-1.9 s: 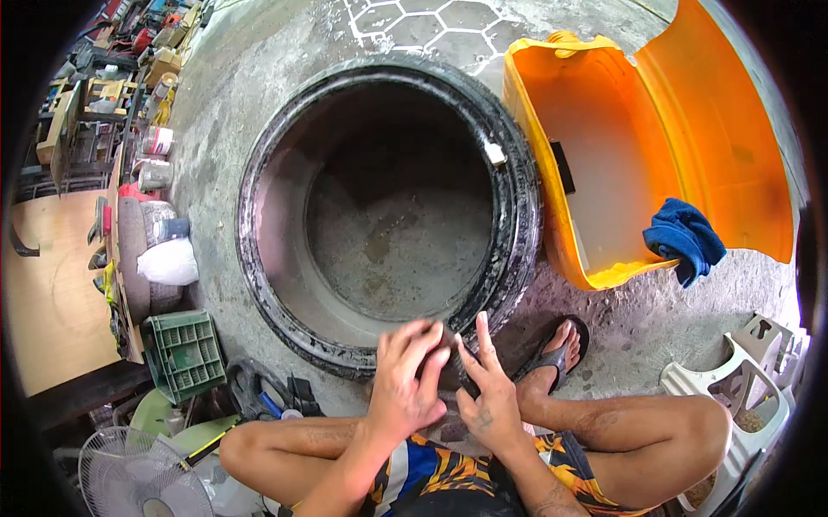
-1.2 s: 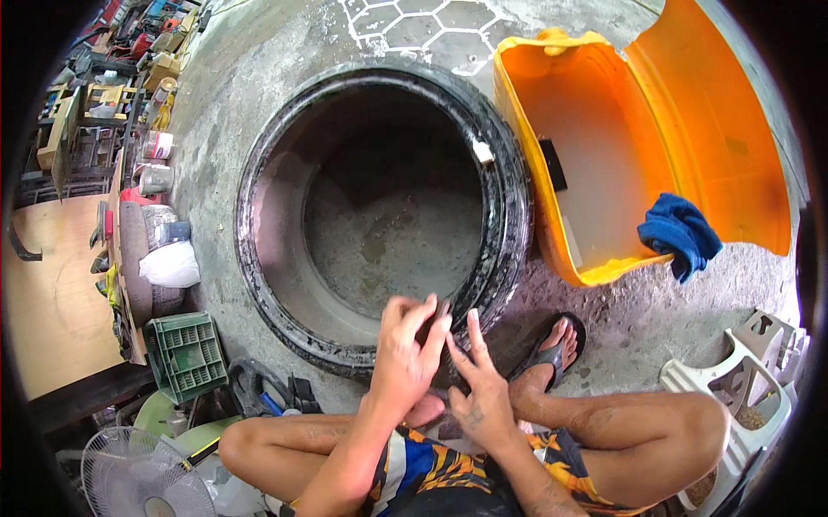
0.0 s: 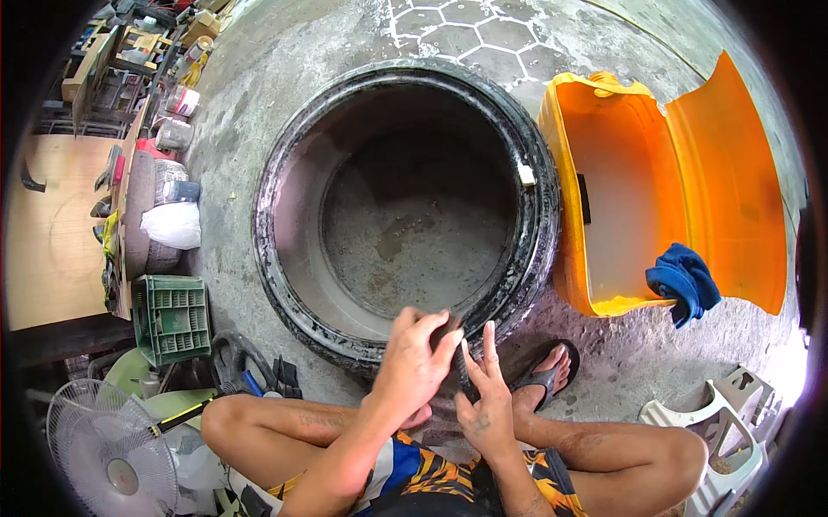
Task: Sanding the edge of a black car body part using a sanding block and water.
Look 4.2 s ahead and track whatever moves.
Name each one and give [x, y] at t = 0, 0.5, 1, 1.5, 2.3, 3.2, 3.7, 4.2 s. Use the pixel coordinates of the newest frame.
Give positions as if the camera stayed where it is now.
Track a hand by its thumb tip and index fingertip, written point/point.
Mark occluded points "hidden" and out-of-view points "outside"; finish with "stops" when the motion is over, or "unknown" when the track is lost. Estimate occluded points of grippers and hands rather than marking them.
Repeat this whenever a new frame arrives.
dark brown sanding block: [445, 330] [497, 261] [603, 252] [390, 324] [462, 334] [459, 326] [478, 324] [477, 320]
black carbon-fibre car body part: [468, 381] [473, 377] [477, 389] [480, 400] [491, 392] stops
left hand: [454, 333]/[443, 316] [512, 269]/[498, 245] [639, 269]/[638, 264] [399, 332]/[391, 311] [460, 354]/[463, 316] [460, 346]/[461, 307] [473, 346]/[475, 307] [473, 341]/[474, 307]
right hand: [465, 394]/[462, 339] [466, 395]/[465, 339] [452, 398]/[458, 370] [459, 365]/[475, 316] [473, 375]/[488, 317] [472, 374]/[488, 321] [471, 369]/[486, 318] [472, 367]/[490, 318]

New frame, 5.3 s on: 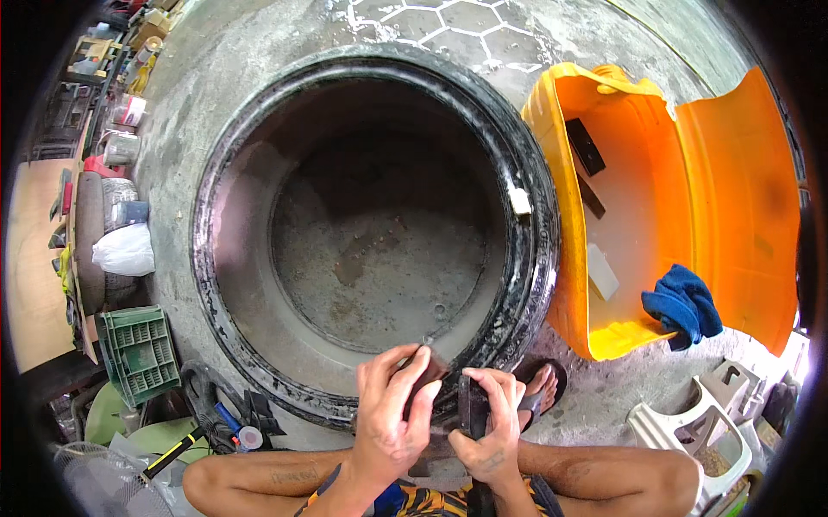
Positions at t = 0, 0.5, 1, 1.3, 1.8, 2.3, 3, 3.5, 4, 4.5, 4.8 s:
dark brown sanding block: [430, 371] [447, 385] [441, 391] [439, 369] [448, 378] [446, 376] [448, 374] [442, 383] [424, 382] [415, 370] [415, 403]
left hand: [432, 386]/[429, 353] [447, 405]/[444, 375] [440, 407]/[439, 377] [437, 387]/[436, 356] [447, 393]/[446, 361] [444, 395]/[443, 365] [447, 395]/[448, 365] [442, 398]/[443, 367] [432, 394]/[431, 362] [425, 376]/[418, 347] [424, 413]/[416, 383]

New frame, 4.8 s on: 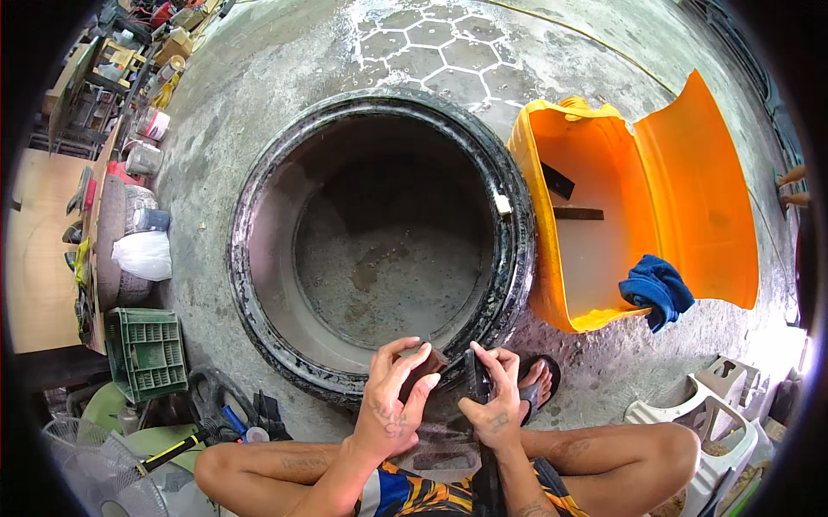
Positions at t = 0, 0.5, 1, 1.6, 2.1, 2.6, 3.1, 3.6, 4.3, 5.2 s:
dark brown sanding block: [424, 367] [426, 338] [398, 435] [369, 456] [372, 434] [384, 427] [386, 429] [387, 431] [382, 434] [367, 431]
black carbon-fibre car body part: [483, 429] [484, 429] [454, 514] outside [554, 442] [503, 481] [479, 493] outside outside [477, 432]
left hand: [432, 377]/[426, 348] [436, 344]/[431, 317] [411, 442]/[399, 416] [387, 461]/[377, 441] [381, 433]/[377, 413] [396, 429]/[384, 412] [396, 434]/[382, 416] [400, 438]/[385, 418] [392, 440]/[381, 416] [382, 433]/[369, 414]
right hand: [464, 401]/[475, 348] [462, 400]/[473, 348] outside/[476, 466] [571, 472]/[483, 501] [680, 298]/[635, 333] [611, 362]/[516, 382] [594, 400]/[482, 401] [542, 486]/[482, 515] outside [541, 350]/[486, 324]

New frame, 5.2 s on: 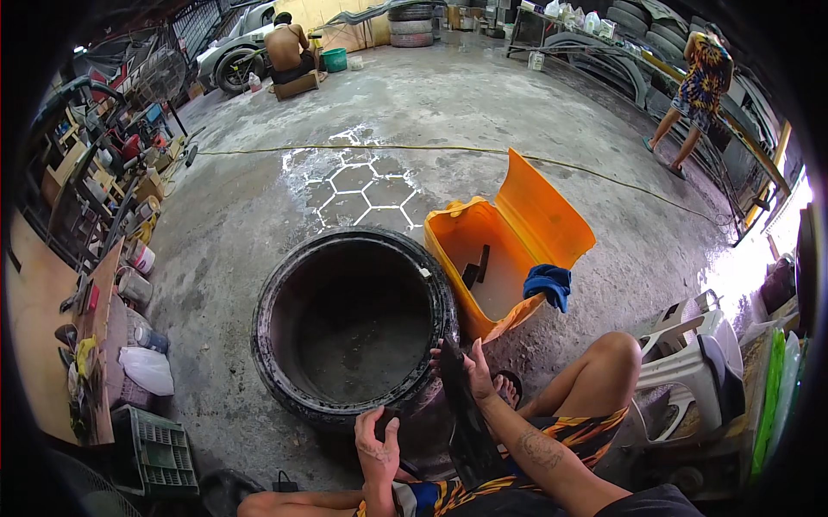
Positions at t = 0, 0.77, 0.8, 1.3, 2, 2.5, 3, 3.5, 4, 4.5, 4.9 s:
black carbon-fibre car body part: [466, 416] [464, 413] [464, 413] [476, 390] [468, 392] [458, 428] [457, 434] [464, 430] [464, 427] [453, 373] [447, 388]
right hand: [478, 339]/[439, 340] [440, 379]/[449, 344] [440, 379]/[450, 344] [476, 327]/[457, 326] [471, 323]/[443, 331] [450, 365]/[423, 379] [443, 371]/[427, 381] [445, 384]/[445, 370] [454, 379]/[444, 374] [449, 358]/[450, 322] [440, 390]/[437, 359]

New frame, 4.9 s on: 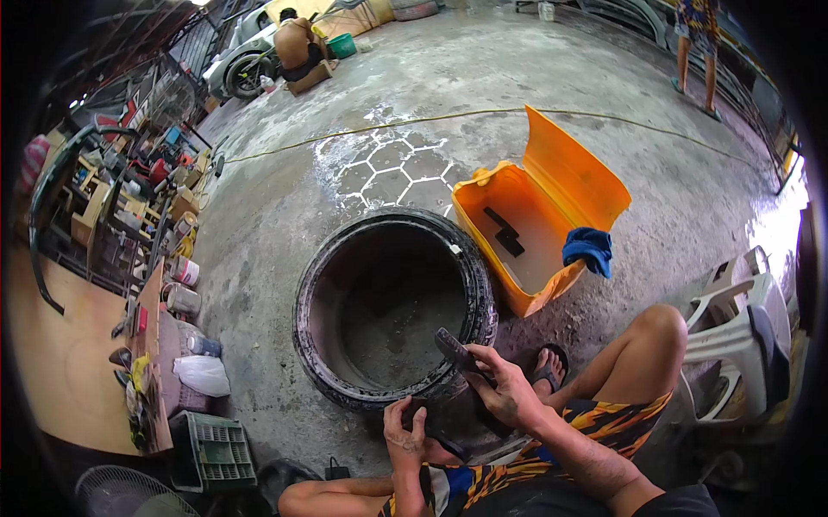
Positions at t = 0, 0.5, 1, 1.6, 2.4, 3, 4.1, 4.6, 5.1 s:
dark brown sanding block: [411, 414] [408, 414] [442, 375] [444, 386] [406, 394] [421, 399] [461, 365] [432, 386] [463, 348]
black carbon-fibre car body part: [474, 377] [470, 381] [481, 397] [480, 397] [501, 398] [505, 423] [509, 443] [500, 433] [507, 453]
left hand: [422, 411]/[409, 400] [420, 412]/[400, 391] [434, 392]/[433, 342] [447, 403]/[460, 358] [415, 394]/[395, 368] [441, 404]/[422, 385] [469, 379]/[465, 355] [443, 391]/[426, 371] [471, 362]/[464, 338]
right hand: [468, 379]/[463, 348] [464, 384]/[461, 358] [466, 380]/[464, 366] [466, 381]/[466, 367] [472, 373]/[461, 334] [478, 408]/[468, 374] [470, 407]/[469, 395] [476, 411]/[455, 370] [460, 415]/[455, 387]

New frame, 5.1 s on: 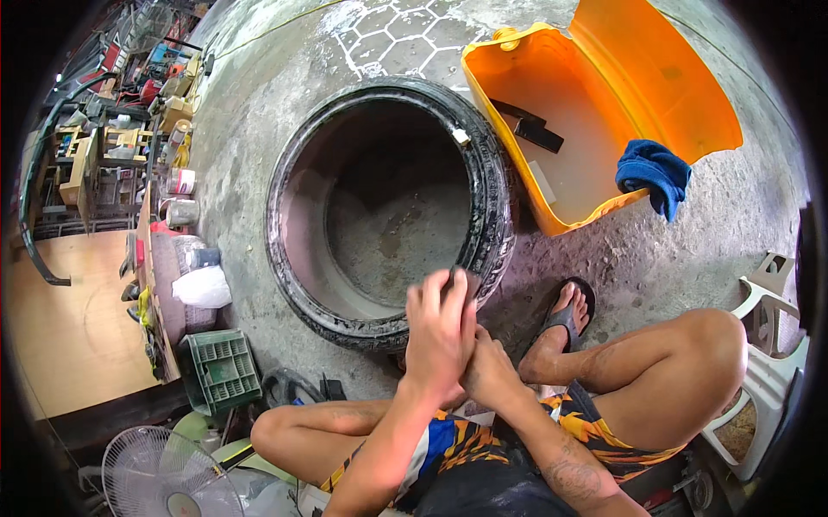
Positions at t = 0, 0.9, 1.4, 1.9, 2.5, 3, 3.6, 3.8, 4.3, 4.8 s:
dark brown sanding block: [461, 287] [441, 324] [425, 311] [403, 324] [433, 326] [433, 323] [439, 323] [436, 327] [414, 324] [415, 314]
black carbon-fibre car body part: [498, 424] [488, 393] [489, 386] [479, 364] [479, 364] [471, 362] [473, 364] [469, 365] [473, 363] [480, 366]
left hand: [470, 307]/[464, 275] [442, 342]/[443, 309] [431, 318]/[420, 290] [411, 332]/[397, 304] [439, 348]/[438, 312] [438, 343]/[437, 310] [446, 337]/[441, 301] [441, 345]/[437, 311] [427, 333]/[414, 303] [425, 320]/[410, 294]
right hand: [452, 364]/[452, 324] [472, 363]/[456, 310] [478, 369]/[463, 315] [479, 369]/[459, 313] [476, 369]/[457, 313] [475, 372]/[457, 314] [475, 369]/[459, 314] [470, 372]/[457, 322] [478, 369]/[460, 314] [479, 366]/[458, 308]

